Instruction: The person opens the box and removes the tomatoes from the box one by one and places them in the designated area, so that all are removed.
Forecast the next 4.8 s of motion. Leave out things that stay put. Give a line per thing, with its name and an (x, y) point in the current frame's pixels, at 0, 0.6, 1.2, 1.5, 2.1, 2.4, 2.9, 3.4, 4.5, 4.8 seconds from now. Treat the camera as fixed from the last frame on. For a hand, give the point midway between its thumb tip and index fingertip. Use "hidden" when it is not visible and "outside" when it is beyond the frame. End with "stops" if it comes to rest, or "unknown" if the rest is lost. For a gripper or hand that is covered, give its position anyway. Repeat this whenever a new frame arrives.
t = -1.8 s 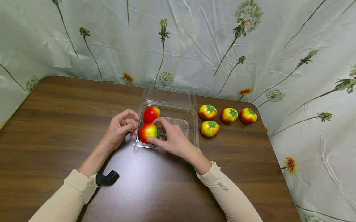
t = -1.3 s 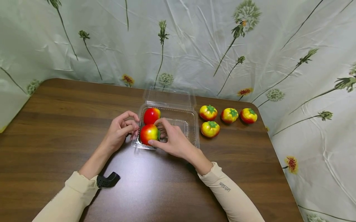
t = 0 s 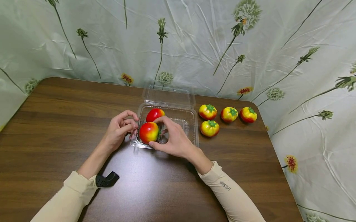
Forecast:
red and yellow tomato: (149, 133) (149, 133) (151, 131) (156, 129) (170, 119) (176, 116) (191, 113) (209, 115) (236, 120) (234, 124)
right hand: (150, 134) (149, 134) (149, 132) (153, 129) (167, 119) (172, 116) (188, 113) (207, 114) (234, 118) (232, 123)

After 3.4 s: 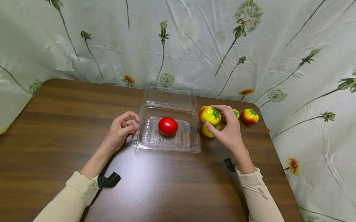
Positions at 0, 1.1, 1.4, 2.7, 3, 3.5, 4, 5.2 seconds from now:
red and yellow tomato: (210, 116) (237, 121) (236, 125) (233, 131) stops
right hand: (209, 115) (235, 120) (233, 124) (232, 127) (232, 125) (229, 124) (222, 122) (181, 115)

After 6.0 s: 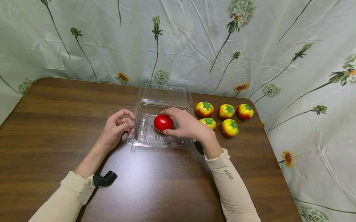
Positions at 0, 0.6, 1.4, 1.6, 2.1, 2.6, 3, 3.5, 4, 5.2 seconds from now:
red and yellow tomato: (164, 123) (166, 130) (169, 127) (171, 125) (174, 118) (181, 110) (188, 108) (198, 107) (213, 108) (250, 113)
right hand: (160, 124) (162, 131) (165, 127) (166, 125) (170, 119) (175, 109) (183, 108) (193, 106) (211, 107) (247, 111)

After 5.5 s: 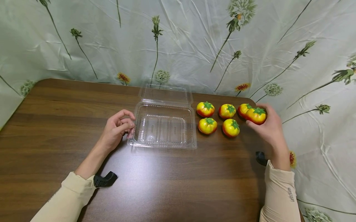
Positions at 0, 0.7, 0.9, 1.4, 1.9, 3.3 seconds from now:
red and yellow tomato: (256, 116) (252, 124) (251, 125) (250, 128) (250, 127) hidden
right hand: (253, 114) (250, 122) (249, 124) (247, 125) (248, 125) (231, 113)

